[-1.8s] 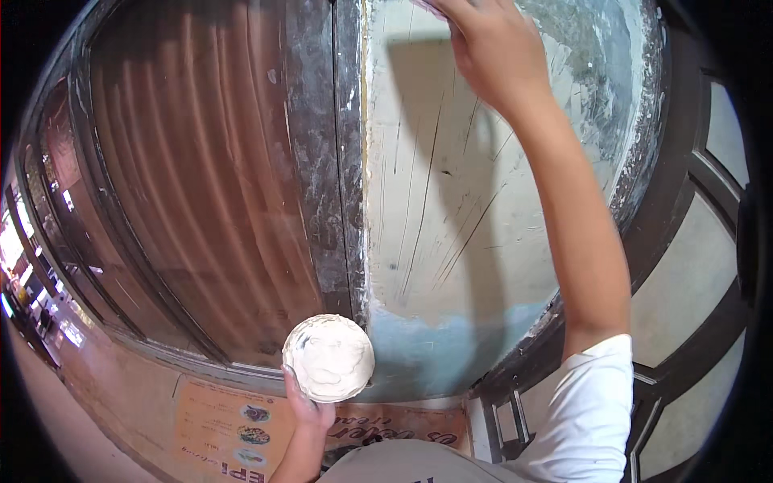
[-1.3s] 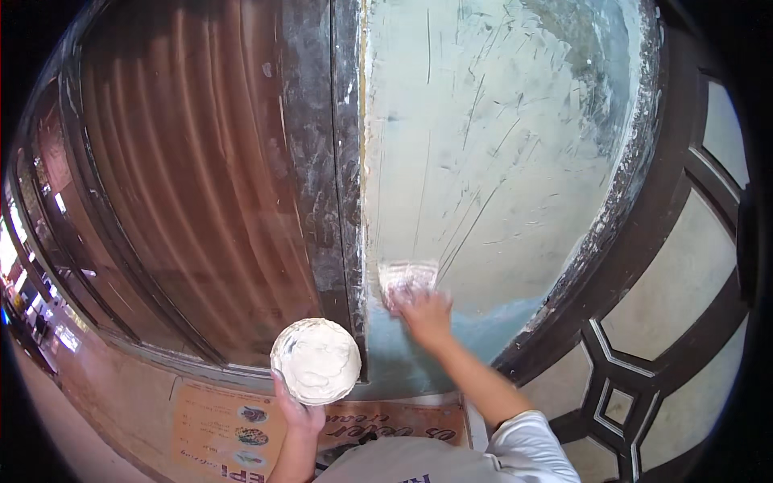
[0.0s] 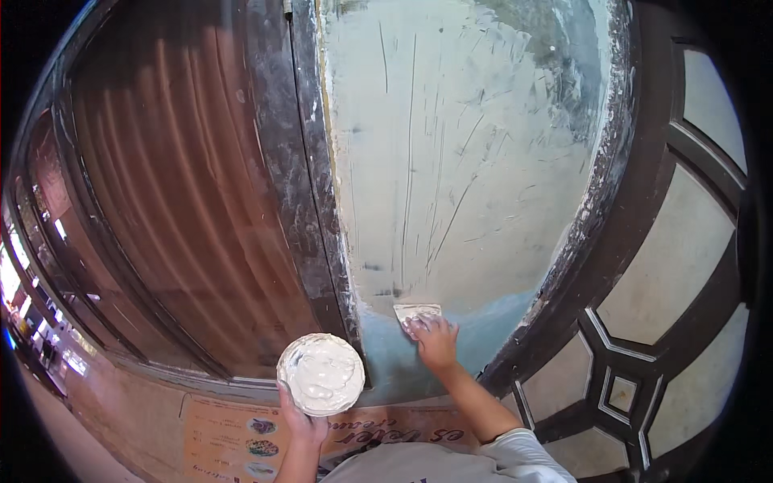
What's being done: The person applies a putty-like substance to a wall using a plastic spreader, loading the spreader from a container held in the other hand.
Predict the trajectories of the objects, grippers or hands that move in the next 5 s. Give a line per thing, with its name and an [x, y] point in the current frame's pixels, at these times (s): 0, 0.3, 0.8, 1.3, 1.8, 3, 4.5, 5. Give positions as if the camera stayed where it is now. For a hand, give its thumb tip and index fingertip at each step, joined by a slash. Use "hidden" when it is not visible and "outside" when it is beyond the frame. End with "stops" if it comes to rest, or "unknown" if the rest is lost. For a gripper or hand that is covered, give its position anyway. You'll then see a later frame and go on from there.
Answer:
round tub of white putty: [320, 374] [323, 376] [325, 376] [336, 376] [351, 378] hidden [399, 385] [398, 383]
pink plastic putty spreader: [419, 319] [486, 111] [452, 250] [509, 185] [488, 189] [490, 295] [573, 147] [522, 294]
left hand: [277, 382]/[297, 360] [280, 382]/[300, 362] [283, 384]/[302, 362] [295, 381]/[315, 360] [307, 384]/[327, 364] unknown
right hand: [419, 334]/[411, 317] [483, 154]/[472, 123] [443, 274]/[438, 251] [505, 219]/[500, 193] [479, 217]/[475, 191] [483, 310]/[483, 292] [574, 176]/[568, 152] [518, 310]/[517, 293]

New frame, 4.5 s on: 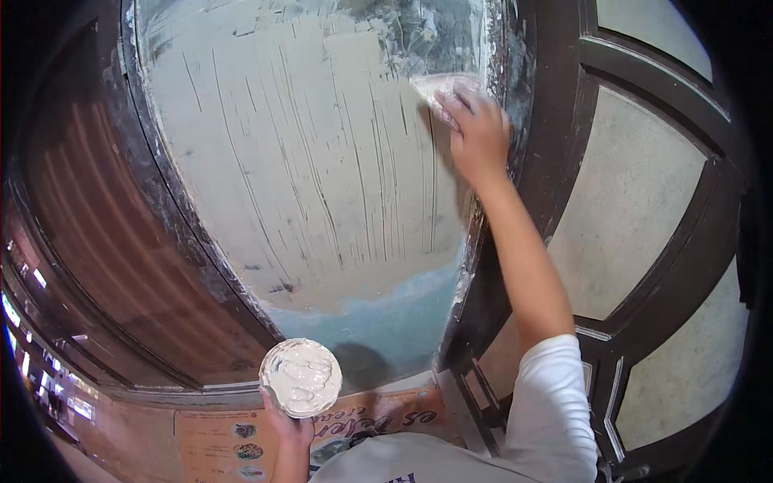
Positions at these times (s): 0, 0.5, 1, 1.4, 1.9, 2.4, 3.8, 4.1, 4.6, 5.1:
round tub of white putty: [301, 378] [300, 376] [315, 369] [313, 360] [309, 361] [298, 360] [282, 373] [287, 374] [289, 376] [291, 380]
pink plastic putty spreader: [446, 95] [444, 270] [402, 305] [372, 314] [376, 311] [367, 344] [394, 299] [429, 89] [425, 302] [437, 106]
left hand: [259, 387]/[280, 366] [260, 386]/[279, 365] [271, 378]/[292, 356] [269, 372]/[290, 349] [267, 373]/[287, 351] [255, 375]/[275, 350] [243, 382]/[261, 361] [247, 382]/[266, 361] [250, 386]/[269, 366] [251, 385]/[272, 366]
right hand: [456, 129]/[438, 103] [442, 287]/[437, 270] [419, 308]/[415, 291] [389, 317]/[384, 303] [385, 324]/[381, 311] [382, 345]/[373, 335] [397, 313]/[388, 297] [433, 136]/[417, 104] [427, 309]/[419, 295] [448, 142]/[430, 115]

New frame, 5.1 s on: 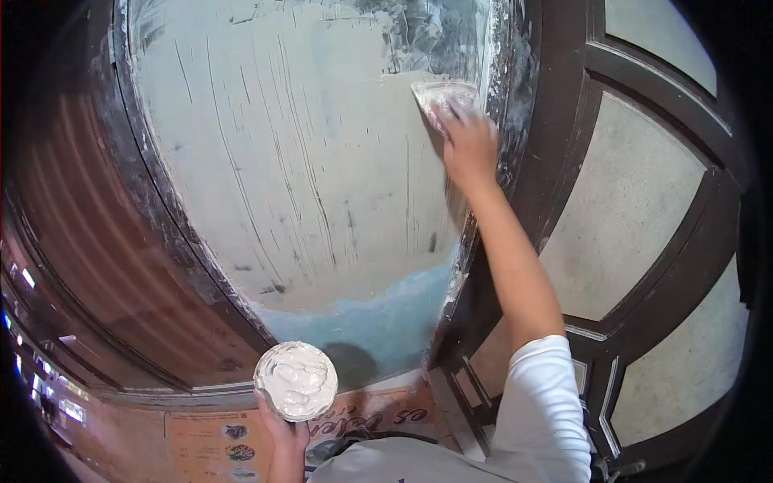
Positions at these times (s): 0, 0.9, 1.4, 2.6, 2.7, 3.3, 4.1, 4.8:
round tub of white putty: [296, 382] [291, 379] [251, 378] [229, 385] [233, 385] [238, 383] [234, 388] [240, 385]
pink plastic putty spreader: [446, 103] [283, 18] [344, 272] [305, 269] [295, 140] [334, 326] [284, 285] outside
left hand: [255, 390]/[274, 369] [249, 389]/[268, 367] [214, 388]/[232, 366] [193, 393]/[211, 373] [197, 392]/[215, 372] [201, 391]/[218, 370] [201, 397]/[216, 376] [205, 393]/[222, 372]
right hand: [453, 139]/[438, 112] [328, 48]/[300, 25] [342, 293]/[331, 272] [324, 299]/[309, 279] [317, 184]/[290, 154] [337, 334]/[325, 318] [285, 305]/[274, 287] [280, 17]/[251, 4]

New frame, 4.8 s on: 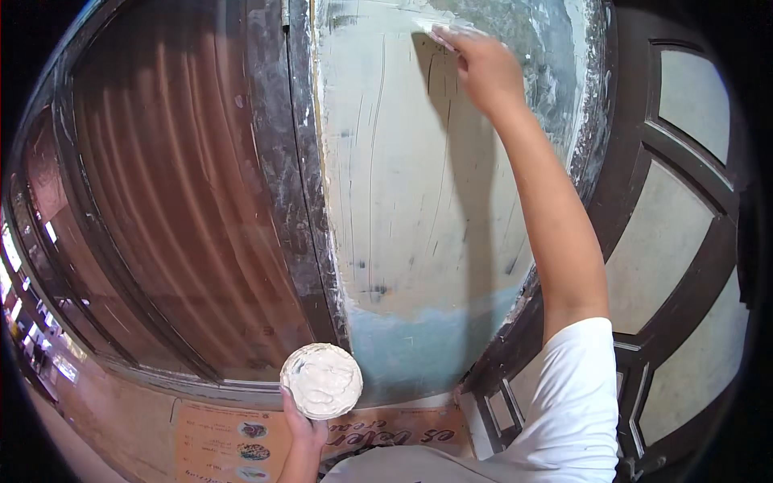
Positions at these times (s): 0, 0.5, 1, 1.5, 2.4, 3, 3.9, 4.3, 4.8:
round tub of white putty: [321, 380] [326, 377] [314, 382] [299, 392] [336, 364] [337, 359] [330, 352] [319, 356] [331, 358]
pink plastic putty spreader: [443, 33] [414, 324] [356, 58] [386, 351] [396, 324] [408, 312] [403, 247] [415, 53] [414, 315]
left hand: [280, 386]/[300, 367] [282, 383]/[303, 365] [272, 388]/[293, 369] [257, 400]/[276, 380] [292, 367]/[314, 350] [291, 365]/[313, 345] [286, 359]/[306, 339] [278, 363]/[296, 343] [289, 362]/[309, 345]
right hand: [461, 59]/[440, 38] [420, 333]/[412, 320] [376, 90]/[355, 66] [394, 357]/[387, 345] [409, 332]/[407, 319] [420, 318]/[417, 310] [425, 266]/[414, 249] [440, 79]/[417, 55] [425, 327]/[415, 312]

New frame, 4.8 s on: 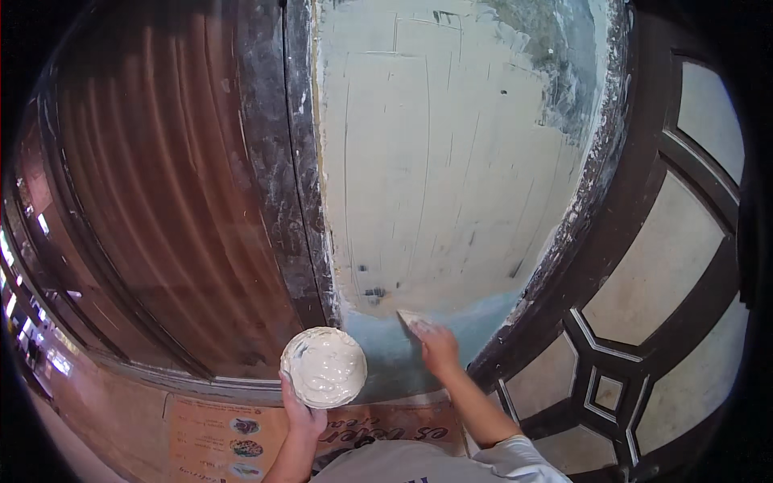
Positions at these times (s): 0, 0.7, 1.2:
pink plastic putty spreader: [413, 321] [428, 328] [419, 45]
right hand: [424, 334]/[414, 318] [428, 342]/[417, 329] [449, 97]/[431, 59]

